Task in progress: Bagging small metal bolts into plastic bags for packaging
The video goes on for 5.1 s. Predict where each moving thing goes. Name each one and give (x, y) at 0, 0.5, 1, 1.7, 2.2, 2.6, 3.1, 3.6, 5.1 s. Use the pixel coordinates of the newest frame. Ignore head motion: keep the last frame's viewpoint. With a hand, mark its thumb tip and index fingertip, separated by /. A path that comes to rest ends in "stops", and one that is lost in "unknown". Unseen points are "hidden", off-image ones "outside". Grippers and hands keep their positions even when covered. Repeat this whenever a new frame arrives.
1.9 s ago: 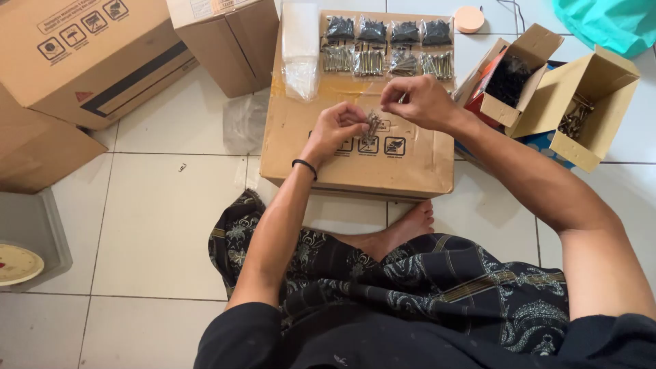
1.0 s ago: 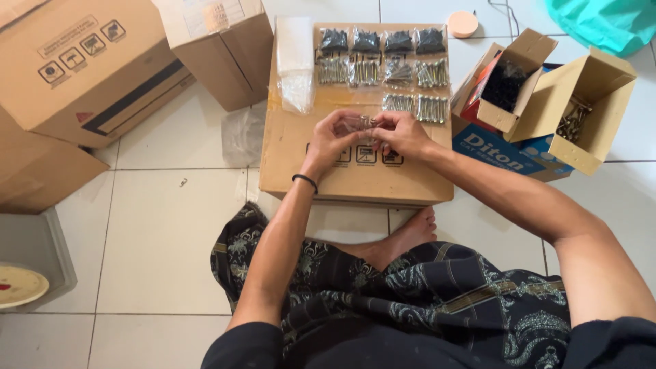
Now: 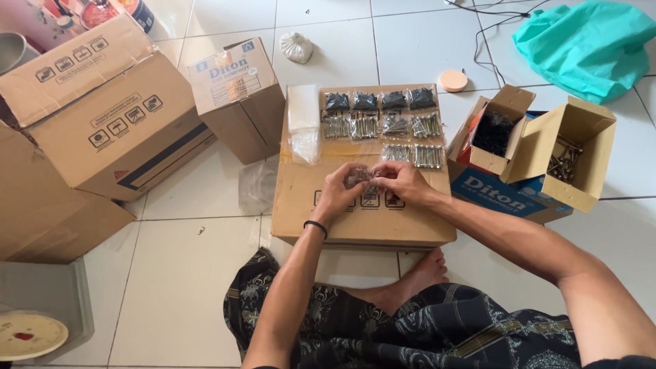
left hand: (373, 186)/(371, 166) (369, 179)/(369, 170) (370, 180)/(365, 174) (372, 189)/(371, 173) (371, 186)/(371, 174) (377, 191)/(371, 169) (372, 185)/(371, 172) (363, 176)/(363, 170) (364, 177)/(369, 171)
right hand: (372, 182)/(369, 173) (375, 182)/(370, 169) (377, 182)/(374, 170) (375, 183)/(372, 173) (376, 182)/(374, 176) (380, 176)/(379, 170) (378, 178)/(377, 172) (379, 176)/(378, 177) (383, 162)/(380, 160)

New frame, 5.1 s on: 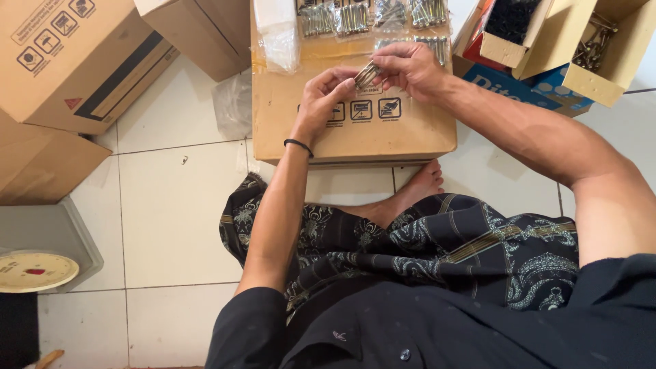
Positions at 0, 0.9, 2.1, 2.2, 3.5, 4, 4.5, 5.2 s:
small clear plastic bag of bolts: (366, 75) (350, 80) (351, 80) (353, 79) (349, 73) stops
metal bolt: hidden hidden (505, 4) (471, 23) (355, 55) (350, 59) (354, 63) (358, 60)
left hand: (352, 83)/(359, 75) (337, 80)/(342, 72) (338, 81)/(344, 75) (339, 81)/(345, 75) (338, 79)/(344, 74) (338, 80)/(344, 68) stops
right hand: (374, 62)/(371, 60) (589, 62)/(587, 51) outside (474, 12)/(469, 11) (355, 52)/(359, 53) (356, 56)/(351, 54) (360, 65)/(357, 62) (368, 63)/(361, 61)

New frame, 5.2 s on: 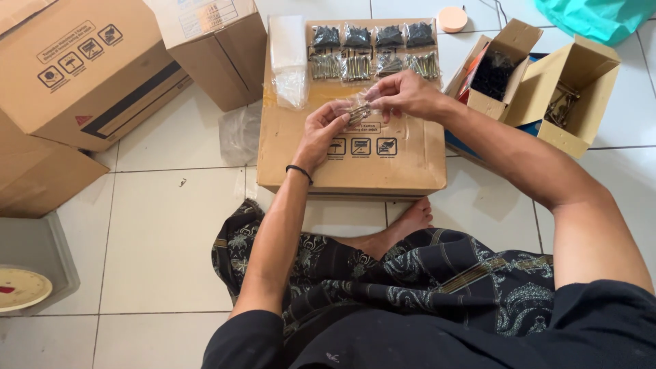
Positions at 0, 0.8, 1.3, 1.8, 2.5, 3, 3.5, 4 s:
small clear plastic bag of bolts: (357, 110) (356, 113) (362, 125) (367, 164) (375, 167) (361, 169) (361, 164) (359, 159)
left hand: (349, 118)/(352, 106) (348, 117)/(348, 105) (351, 123)/(355, 117) (358, 167)/(355, 155) (380, 173)/(372, 151) (363, 174)/(355, 157) (361, 173)/(351, 151) (361, 171)/(348, 149)
right hand: (373, 104)/(367, 102) (381, 86)/(368, 105) (377, 112)/(377, 114) (392, 156)/(399, 160) (393, 184)/(389, 155) (376, 176)/(374, 159) (377, 166)/(379, 151) (375, 161)/(375, 142)

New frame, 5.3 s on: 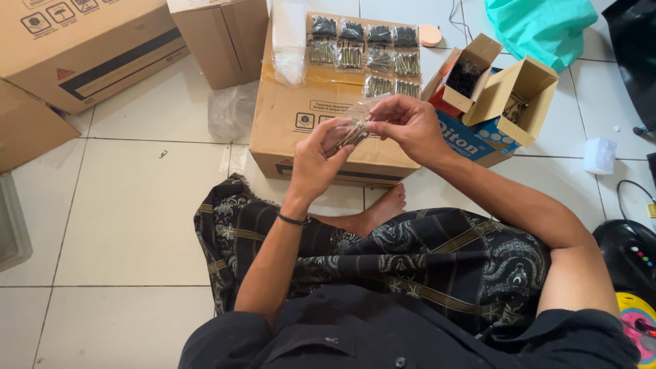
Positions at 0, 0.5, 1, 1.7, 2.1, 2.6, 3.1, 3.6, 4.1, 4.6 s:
small clear plastic bag of bolts: (354, 131) (348, 129) (351, 129) (353, 143) (354, 145) (354, 137) (351, 132) (353, 128) (356, 127) (368, 131)
left hand: (353, 147)/(347, 118) (346, 139)/(336, 110) (348, 138)/(336, 112) (353, 152)/(347, 127) (351, 152)/(349, 135) (349, 143)/(338, 124) (347, 146)/(334, 117) (354, 137)/(345, 112) (356, 134)/(344, 109) (364, 152)/(366, 139)
right hand: (367, 127)/(372, 110) (364, 133)/(368, 115) (369, 125)/(371, 114) (361, 137)/(363, 128) (364, 147)/(366, 132) (368, 131)/(375, 119) (368, 128)/(380, 120) (370, 131)/(374, 123) (384, 113)/(389, 116) (379, 121)/(384, 121)

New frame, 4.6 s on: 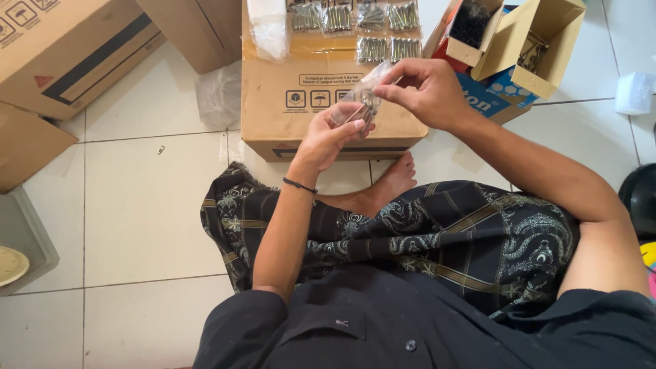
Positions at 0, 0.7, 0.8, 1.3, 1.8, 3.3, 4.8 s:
small clear plastic bag of bolts: (364, 100) (369, 90) (371, 92) (369, 94) (372, 92) (352, 81) (335, 78)
left hand: (362, 125)/(363, 110) (370, 108)/(361, 95) (373, 111)/(364, 99) (373, 112)/(364, 93) (376, 110)/(375, 98) (344, 80)/(354, 74) (340, 89)/(339, 72)
right hand: (374, 89)/(380, 88) (366, 105)/(368, 81) (363, 102)/(361, 94) (368, 104)/(367, 87) (375, 98)/(371, 82) (548, 30)/(532, 39) (532, 52)/(536, 55)

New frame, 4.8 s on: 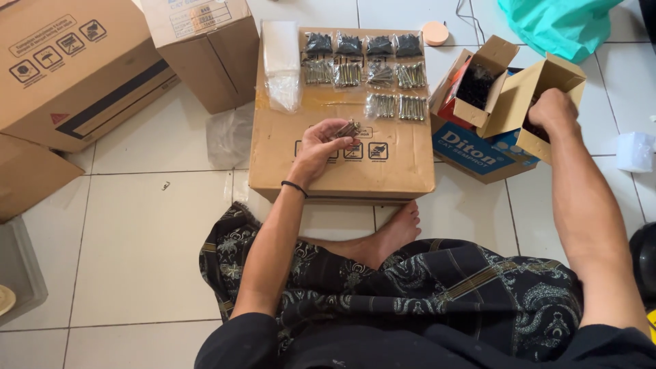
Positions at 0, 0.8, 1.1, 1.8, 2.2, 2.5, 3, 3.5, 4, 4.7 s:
metal bolt: hidden (526, 15) (474, 51) (391, 109) (370, 115) (364, 122) (410, 93) (379, 121) (366, 126) (364, 129)
left hand: (351, 141)/(350, 125) (353, 144)/(351, 128) (355, 145)/(354, 129) (362, 145)/(359, 130) (363, 144)/(360, 131) (362, 144)/(359, 131) (361, 142)/(358, 128) (363, 147)/(361, 130) stops
right hand: (537, 111)/(540, 113) outside outside/(570, 8) (392, 97)/(399, 90) (373, 106)/(383, 100) (366, 111)/(375, 108) (403, 77)/(401, 67) (385, 121)/(381, 118) (370, 120)/(371, 119) (366, 116)/(372, 128)

